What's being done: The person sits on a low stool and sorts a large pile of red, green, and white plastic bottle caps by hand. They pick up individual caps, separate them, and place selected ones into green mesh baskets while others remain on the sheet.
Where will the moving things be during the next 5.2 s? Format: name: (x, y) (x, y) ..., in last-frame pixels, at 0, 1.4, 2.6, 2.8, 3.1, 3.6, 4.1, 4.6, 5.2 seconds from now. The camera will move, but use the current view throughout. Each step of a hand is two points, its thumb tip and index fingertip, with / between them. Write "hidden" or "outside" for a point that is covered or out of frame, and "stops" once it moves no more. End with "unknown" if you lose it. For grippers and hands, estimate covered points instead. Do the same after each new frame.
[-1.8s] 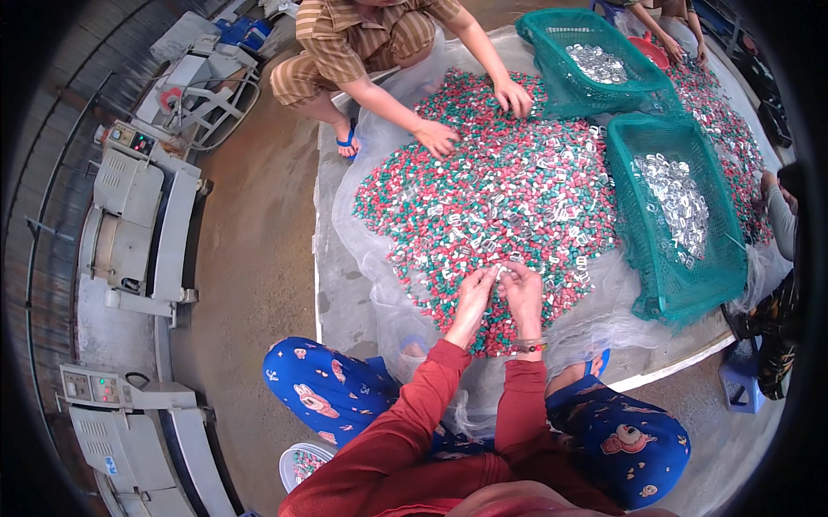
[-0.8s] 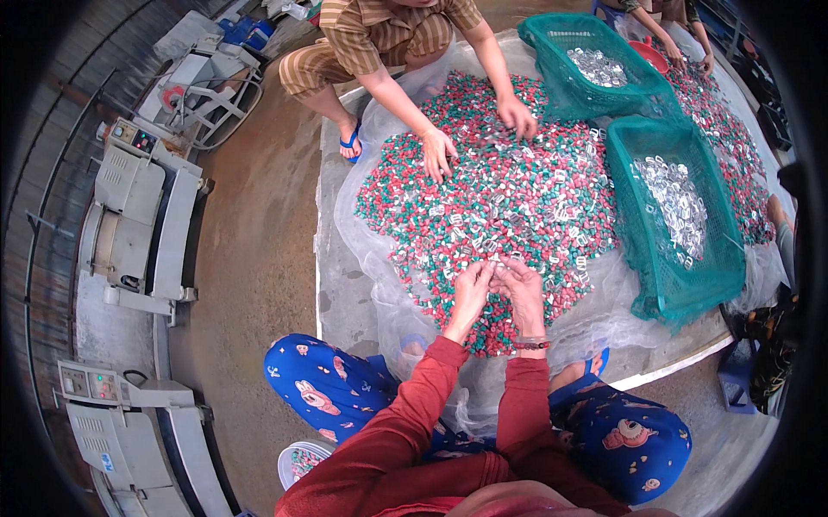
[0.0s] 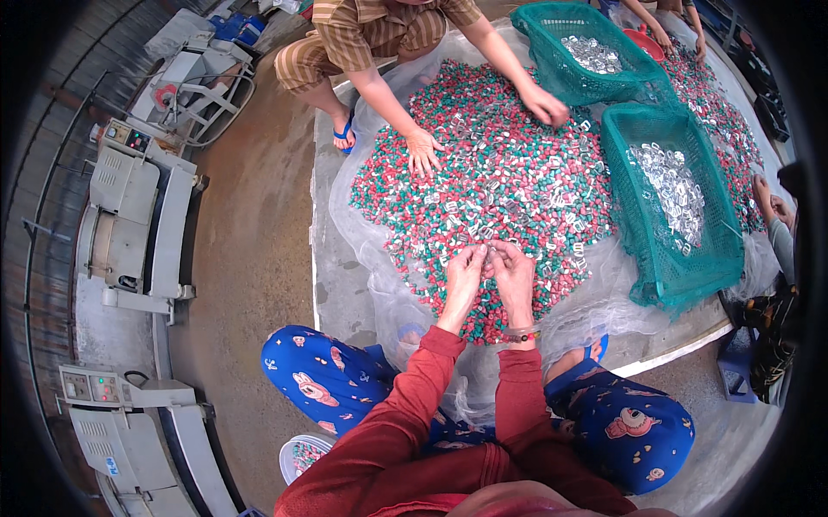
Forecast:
small silver buckle: (489, 251) (492, 253) (489, 253) (496, 252) (495, 252) (497, 251) (491, 251) (493, 253) (573, 275)
left hand: (484, 245)/(491, 250) (485, 247)/(489, 251) (483, 251)/(482, 255) (491, 249)/(492, 248) (490, 251)/(491, 254) (492, 250)/(491, 245) (486, 249)/(487, 249) (491, 248)/(487, 250) (496, 266)/(485, 252)
right hand: (493, 253)/(490, 241) (495, 252)/(493, 243) (494, 251)/(493, 247) (501, 248)/(500, 244) (500, 250)/(499, 246) (502, 249)/(502, 245) (496, 252)/(496, 246) (497, 251)/(496, 245) (585, 260)/(584, 256)

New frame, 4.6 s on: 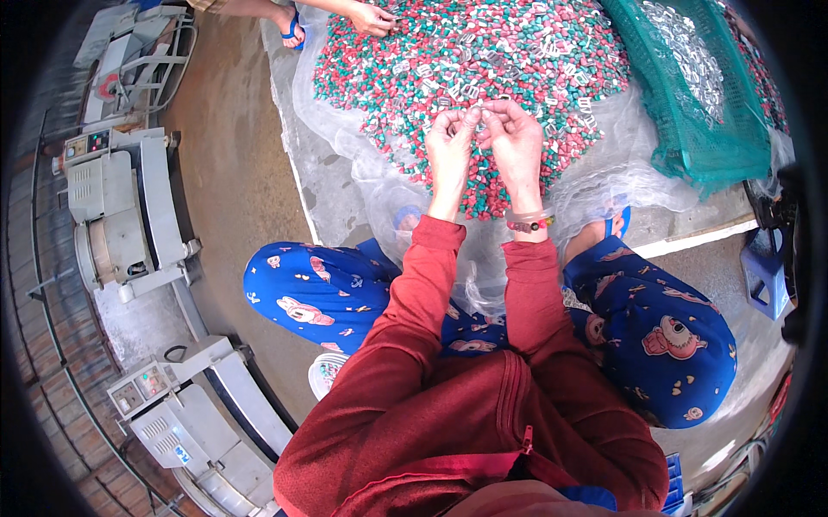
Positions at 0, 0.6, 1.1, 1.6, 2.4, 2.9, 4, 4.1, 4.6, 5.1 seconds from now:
small silver buckle: (480, 115) (583, 137) hidden hidden hidden hidden hidden hidden hidden hidden
handful of silver buckles: hidden hidden (442, 123) (458, 148) (420, 139) (438, 140) (476, 114) (483, 121) (460, 133) (438, 122)
handful of silver buckles: hidden hidden (520, 129) (539, 137) (544, 131) (542, 143) (519, 148) (551, 144) (578, 139) (540, 146)
left hand: (475, 110)/(472, 113) (491, 132)/(475, 117) (446, 125)/(445, 115) (478, 146)/(465, 154) (410, 124)/(413, 122) (456, 138)/(451, 138) (489, 109)/(486, 115) (493, 116)/(485, 116) (468, 114)/(475, 111) (411, 92)/(441, 96)
right hand: (484, 112)/(482, 105) (594, 120)/(593, 116) (510, 132)/(513, 121) (521, 124)/(528, 136) (546, 112)/(541, 128) (532, 148)/(533, 135) (510, 142)/(510, 140) (540, 135)/(544, 139) (575, 124)/(575, 124) (541, 130)/(537, 121)

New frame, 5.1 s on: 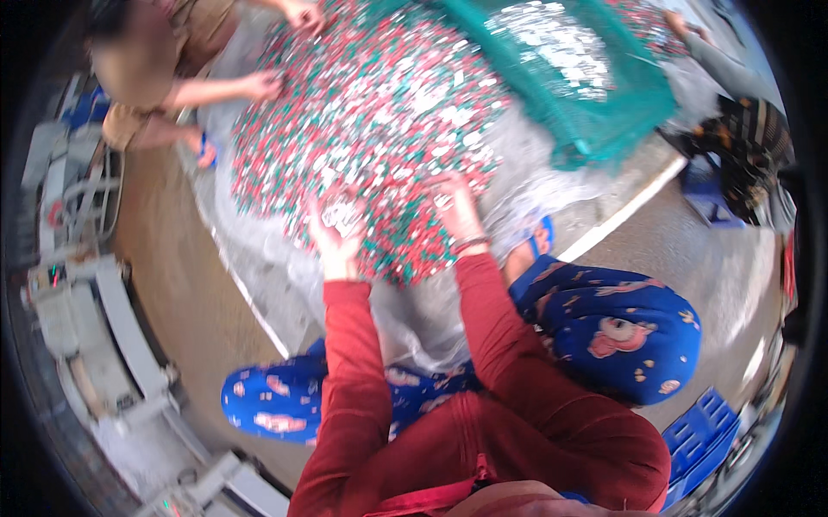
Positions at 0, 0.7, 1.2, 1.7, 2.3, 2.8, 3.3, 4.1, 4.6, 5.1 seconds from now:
green mesh basket: (569, 65) (569, 65) (552, 60) (553, 69) (525, 55) stops
bunch of silver buckles: hidden hidden hidden hidden hidden (375, 203) (398, 196) (418, 187) (418, 170) (405, 196)
bunch of silver buckles: hidden hidden hidden hidden hidden hidden (428, 209) (482, 161) (473, 153) (499, 175)
left hand: (308, 195)/(336, 190) (353, 168)/(368, 167) (343, 191)/(344, 191) (359, 189)/(360, 187) (392, 198)/(385, 184) (373, 193)/(380, 192) (398, 188)/(394, 198) (413, 176)/(420, 184) (436, 175)/(427, 172) (404, 186)/(415, 187)
right hand: (439, 184)/(433, 176) (545, 31)/(509, 26) (618, 76)/(616, 67) (615, 96)/(615, 89) (587, 80)/(579, 70) (453, 191)/(457, 168) (428, 213)/(423, 207) (489, 156)/(474, 157) (465, 155)/(473, 146) (499, 155)/(478, 166)

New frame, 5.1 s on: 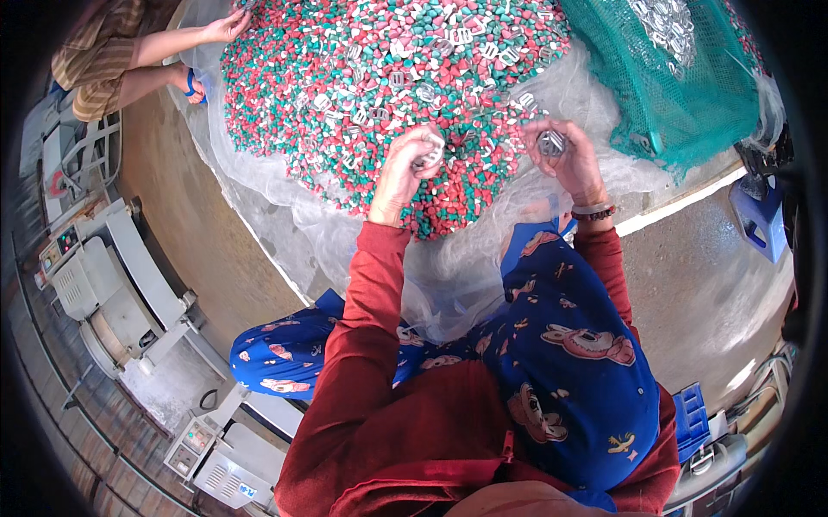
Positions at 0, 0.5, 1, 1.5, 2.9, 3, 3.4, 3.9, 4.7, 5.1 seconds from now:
bunch of silver buckles: (428, 155) (445, 140) (453, 108) (427, 142) (424, 162) (403, 157) (419, 113) (405, 147) (679, 73) hidden
bunch of silver buckles: (551, 143) (490, 147) (541, 118) (538, 130) (491, 115) (492, 119) (497, 134) (516, 157) (679, 73) hidden
left hand: (427, 143)/(442, 143) (468, 139)/(456, 138) (470, 105)/(467, 91) (447, 145)/(443, 130) (424, 133)/(436, 139) (406, 135)/(421, 137) (438, 109)/(426, 102) (411, 132)/(416, 144) (349, 166)/(354, 159) (386, 196)/(364, 185)
right hand: (555, 119)/(526, 125) (476, 152)/(486, 146) (527, 113)/(539, 103) (527, 131)/(532, 118) (479, 115)/(487, 119) (479, 121)/(485, 129) (496, 127)/(490, 122) (515, 133)/(493, 141) (684, 46)/(666, 30) unknown

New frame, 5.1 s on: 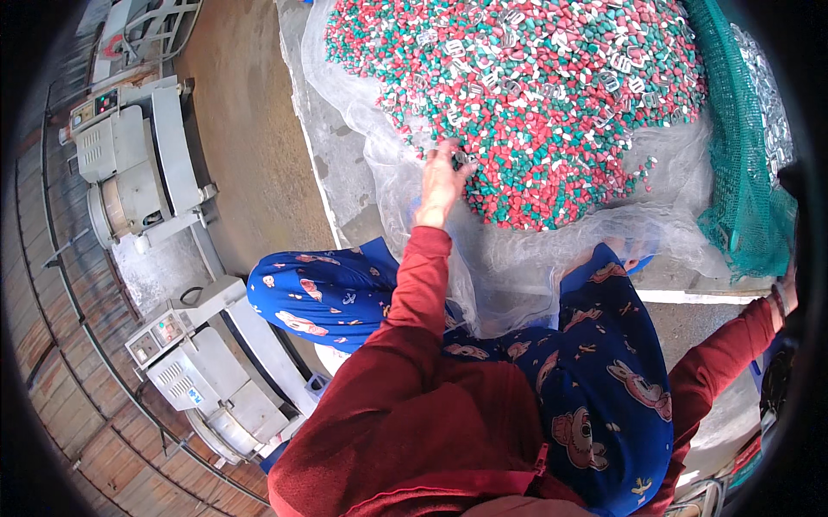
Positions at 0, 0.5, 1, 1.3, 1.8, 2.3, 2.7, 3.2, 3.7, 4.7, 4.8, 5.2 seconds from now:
interlocked silver buckles: (455, 158) (573, 149) (593, 154) (591, 154) (572, 147) (337, 127) (235, 221) (243, 207) (256, 177) (310, 201) (314, 207) (366, 265)
left hand: (471, 167)/(453, 149) (560, 147)/(558, 135) (576, 159)/(574, 136) (585, 166)/(584, 143) (560, 148)/(562, 139) (360, 140)/(380, 96) (257, 195)/(248, 135) (247, 190)/(278, 152) (268, 168)/(279, 126) (315, 220)/(329, 178) (333, 208)/(348, 167) (390, 289)/(392, 253)

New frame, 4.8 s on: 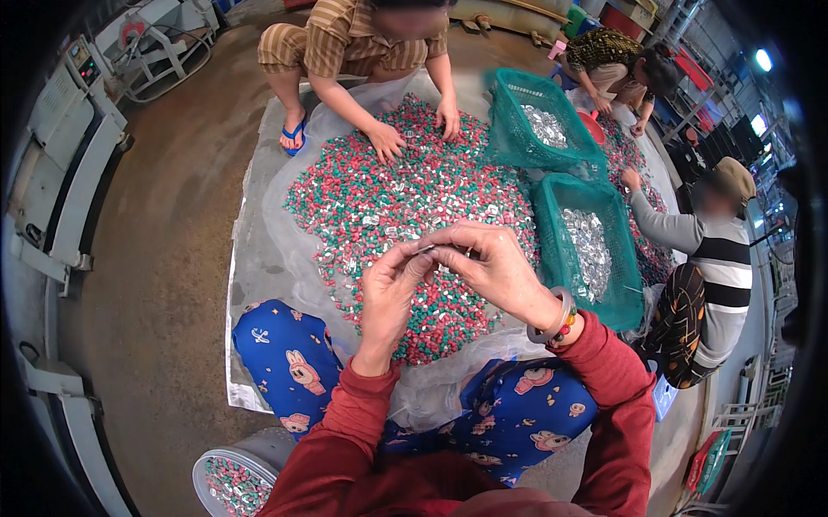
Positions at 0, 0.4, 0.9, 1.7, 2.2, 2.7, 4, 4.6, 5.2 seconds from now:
interlocked silver buckles: (423, 249) (447, 277) (460, 262) (463, 267) (458, 276) (449, 261) (442, 263) (447, 256) (448, 270)
left hand: (423, 256)/(430, 243) (453, 291)/(456, 274) (466, 277)/(476, 271) (472, 282)/(471, 281) (467, 289)/(475, 277) (451, 272)/(449, 276) (448, 269)/(453, 261) (438, 265)/(439, 269) (436, 266)/(452, 278)
right hand: (435, 253)/(423, 238) (456, 277)/(448, 267) (472, 267)/(454, 252) (470, 268)/(466, 261) (463, 275)/(459, 269) (452, 261)/(460, 265) (452, 263)/(443, 255) (452, 265)/(457, 257) (451, 270)/(463, 265)

